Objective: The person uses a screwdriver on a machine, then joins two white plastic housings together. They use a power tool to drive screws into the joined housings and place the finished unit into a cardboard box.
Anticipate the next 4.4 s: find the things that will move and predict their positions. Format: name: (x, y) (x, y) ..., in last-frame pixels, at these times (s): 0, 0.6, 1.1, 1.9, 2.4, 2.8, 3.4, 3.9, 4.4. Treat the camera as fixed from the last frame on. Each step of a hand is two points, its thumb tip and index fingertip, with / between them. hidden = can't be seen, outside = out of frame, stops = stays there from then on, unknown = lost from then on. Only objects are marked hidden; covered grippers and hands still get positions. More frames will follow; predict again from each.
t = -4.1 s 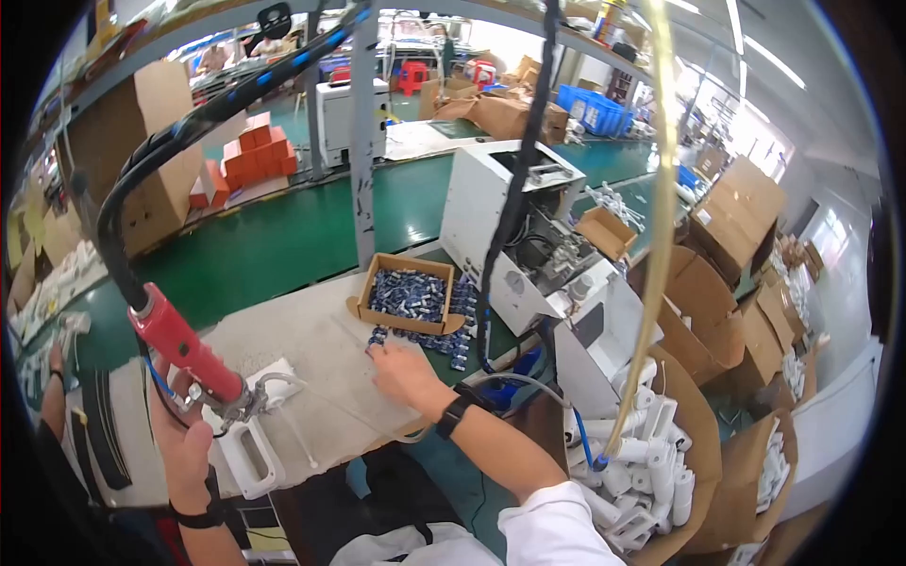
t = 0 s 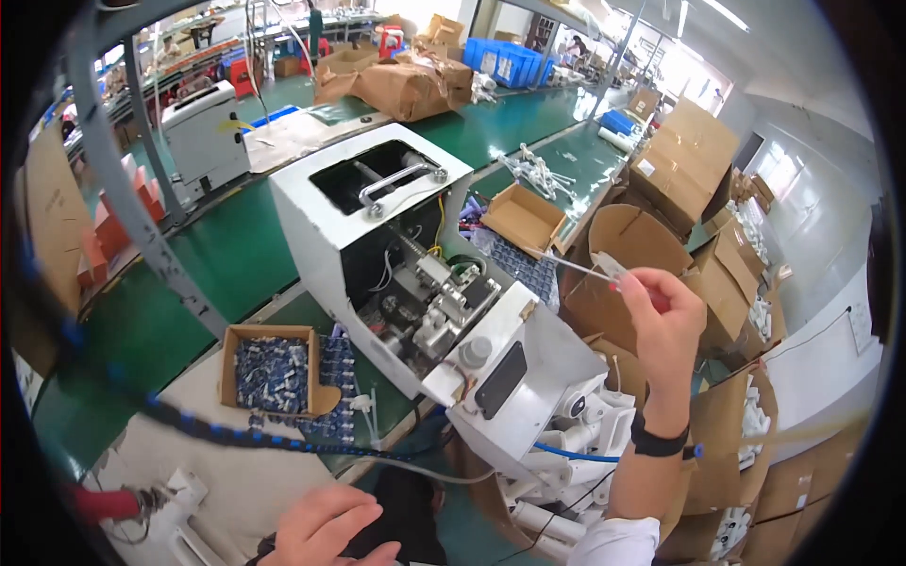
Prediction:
small red-handled screwdriver: (602, 276) (558, 291) (566, 289) (560, 278) (563, 284) (568, 289) (573, 293) (565, 294) (582, 290)
red hanging power screwdriver: (102, 505) (102, 505) (102, 505) (102, 505) (114, 478) (101, 452) (96, 455) (89, 474) (70, 434)
left hand: (385, 537)/(373, 503) (437, 309)/(450, 269) (449, 353)/(467, 316) unknown
right hand: (625, 278)/(620, 277) (572, 272)/(571, 271) (577, 273)/(576, 271) (581, 260)/(577, 262) (582, 265)/(579, 266) (588, 270)/(584, 272) (593, 278)/(588, 279) (589, 277)/(584, 279) (597, 276)/(591, 278)

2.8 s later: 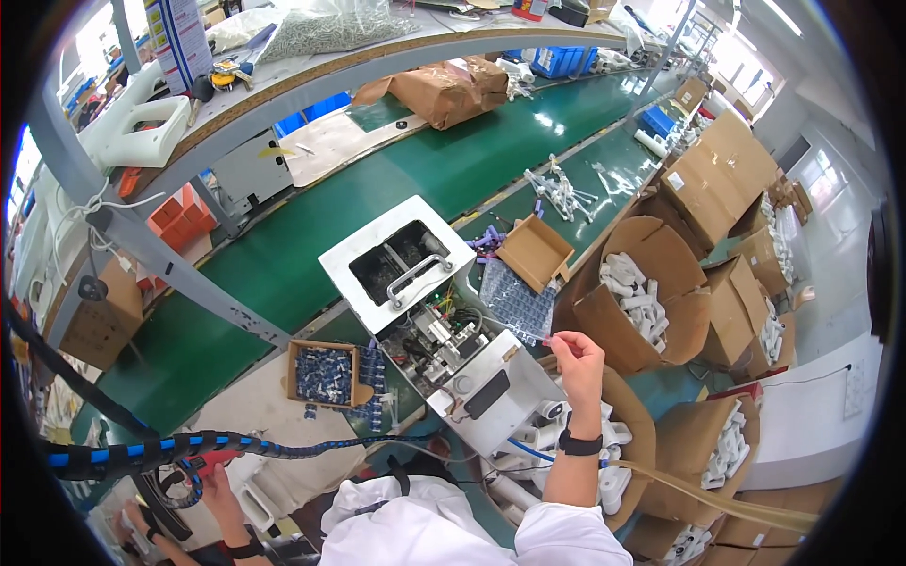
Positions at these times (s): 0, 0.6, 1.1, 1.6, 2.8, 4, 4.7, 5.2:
small red-handled screwdriver: (544, 341) (547, 345) (540, 344) (556, 341) (361, 472) (294, 411) stops
red hanging power screwdriver: (210, 460) (205, 462) (198, 475) (173, 454) (183, 483) (226, 432) (214, 452) (205, 479)
left hand: (220, 467)/(196, 447) (214, 469)/(190, 451) (208, 480)/(182, 463) (205, 461)/(181, 443) (220, 487)/(198, 479) (277, 461)/(262, 447) (272, 464)/(261, 451) (240, 519)/(222, 500)
right hand: (555, 339)/(553, 337) (558, 345)/(556, 342) (555, 343)/(553, 342) (566, 338)/(563, 336) (360, 481)/(363, 473) (281, 455)/(277, 437) (297, 508)/(296, 505) (424, 301)/(438, 282)

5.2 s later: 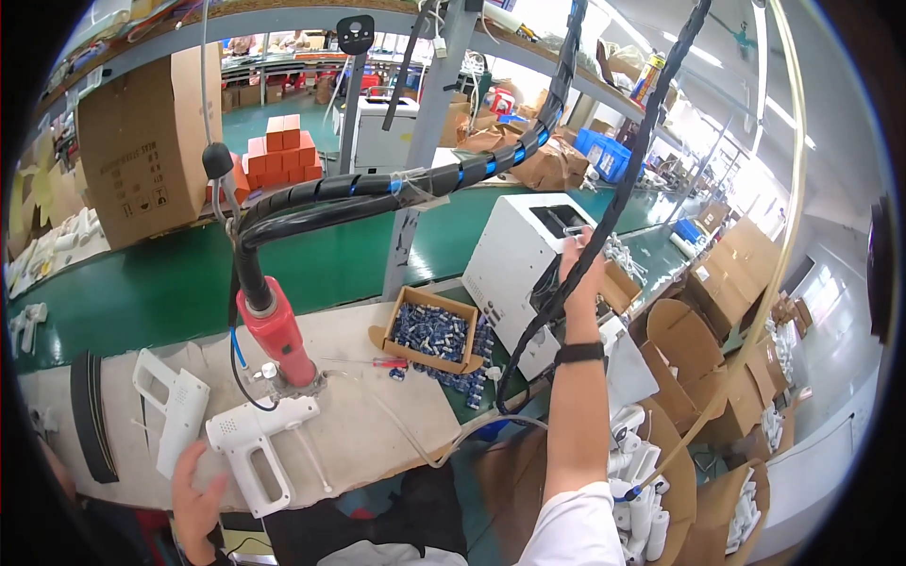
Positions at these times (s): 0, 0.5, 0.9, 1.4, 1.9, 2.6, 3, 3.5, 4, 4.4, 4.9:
red hanging power screwdriver: (278, 333) (278, 333) (278, 333) (388, 384) (451, 418) (446, 380) (486, 401) (399, 352) (381, 356) (366, 326) (337, 311)
white gun-shaped plastic housing: (258, 429) (258, 429) (256, 425) (266, 425) (287, 437) (289, 432) (294, 444) (291, 429) (293, 429) (313, 425) (314, 427)
left hand: (218, 487)/(202, 450) (229, 465)/(194, 419) (259, 454)/(222, 404) (277, 463)/(244, 417) (289, 479)/(256, 424) (287, 471)/(264, 418) (291, 482)/(267, 427) (291, 463)/(268, 418) (295, 464)/(271, 416) (319, 451)/(293, 415) (322, 453)/(295, 417)
right hand: (573, 242)/(579, 235) (562, 384)/(564, 375) (324, 420)/(350, 368) (346, 378)/(355, 355) (399, 423)/(401, 408) (374, 398)/(381, 380) (404, 412)/(410, 399) (332, 360)/(336, 350) (325, 367)/(330, 356) (284, 339)/(289, 334) (274, 333)/(277, 329)

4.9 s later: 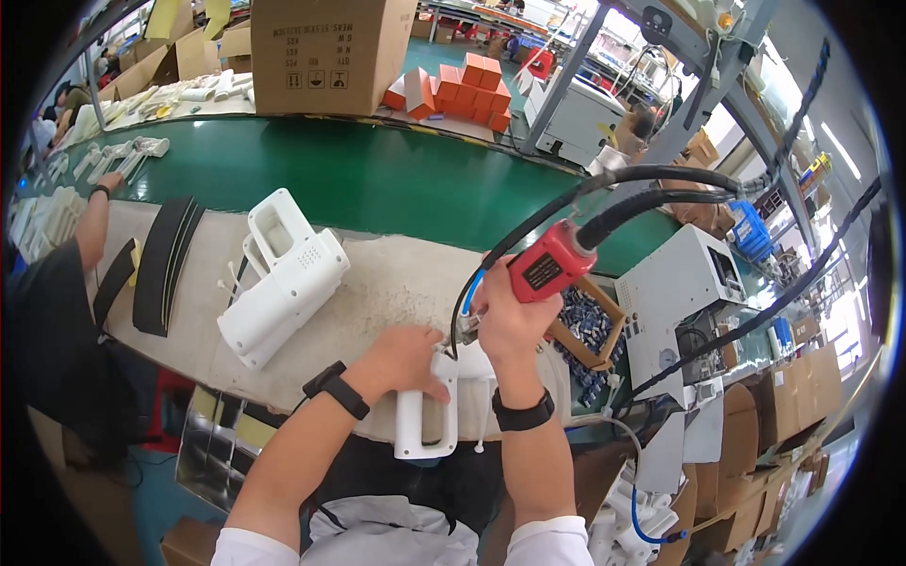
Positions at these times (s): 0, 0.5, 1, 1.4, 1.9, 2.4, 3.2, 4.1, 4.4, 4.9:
red hanging power screwdriver: (538, 272) (602, 330) (562, 330) (656, 274) (641, 289) (641, 289) (641, 289) (641, 289) (568, 237) (593, 279)
left hand: (443, 401)/(429, 353) (435, 380)/(439, 341) (434, 382)/(420, 340) (413, 382)/(395, 324) (418, 394)/(393, 330) (418, 393)/(394, 331) (417, 393)/(395, 331) (420, 396)/(392, 332) (426, 392)/(394, 333) (440, 397)/(434, 359)
right hand: (494, 267)/(498, 265) (543, 319)/(566, 301) (519, 324)/(528, 314) (610, 299)/(603, 304) (501, 534)/(515, 529) outside outside (544, 476)/(586, 437) (517, 275)/(557, 241) (516, 291)/(527, 273)

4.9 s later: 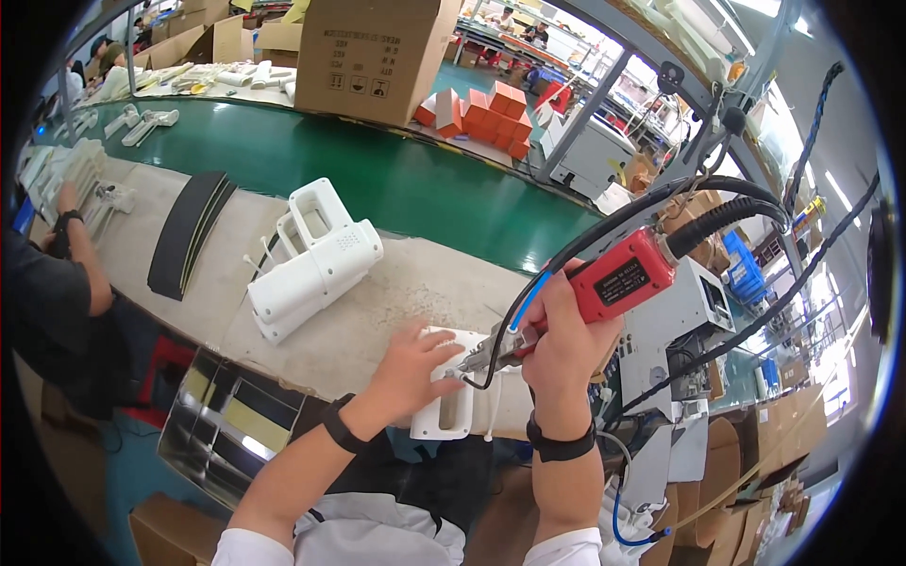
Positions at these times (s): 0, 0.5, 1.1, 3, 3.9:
red hanging power screwdriver: (602, 286) (582, 284) (538, 251) (581, 299) (549, 280)
left hand: (453, 385)/(451, 347) (439, 369)/(434, 340) (442, 378)/(413, 340) (410, 364)/(426, 353) (449, 377)/(421, 315)
right hand: (551, 272)/(559, 260) (529, 265)/(536, 260) (488, 234)/(489, 235) (523, 284)/(525, 276) (497, 263)/(500, 261)

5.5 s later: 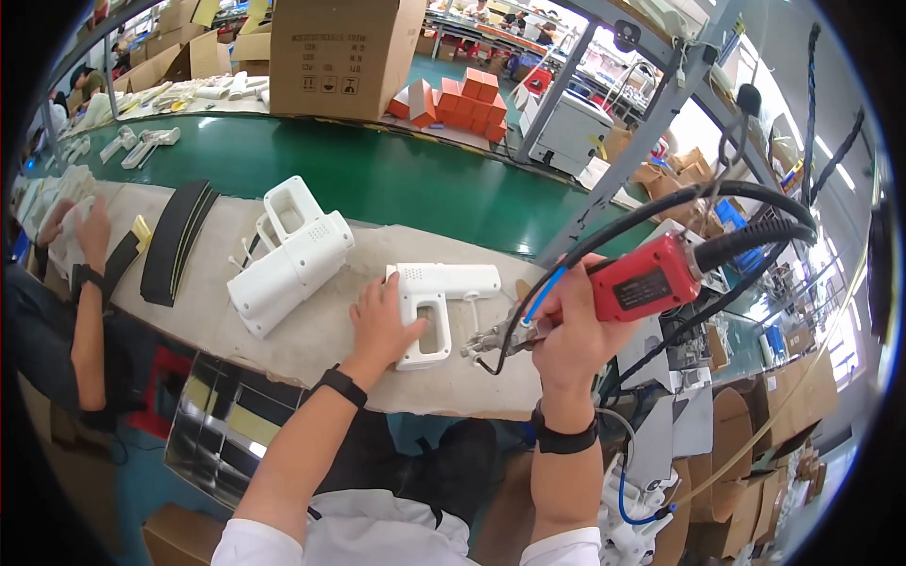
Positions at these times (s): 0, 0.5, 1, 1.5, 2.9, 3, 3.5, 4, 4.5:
red hanging power screwdriver: (626, 287) (530, 284) (540, 279) (504, 285) (404, 229) (404, 229) (404, 229) (556, 218) (563, 251)
white gun-shaped plastic housing: (436, 286) (434, 286) (431, 285) (426, 286) (637, 560) (651, 560) hidden hidden hidden
white gun-shaped plastic housing: (292, 259) (292, 259) (292, 259) (292, 259) (324, 301) (326, 303) (416, 343) (391, 330) (383, 331)
right hand: (574, 261)/(576, 257) (484, 272)/(487, 274) (460, 264)/(467, 266) (449, 274)/(452, 271) outside outside (515, 490)/(551, 429) (531, 216)/(556, 205) (527, 230)/(519, 236)

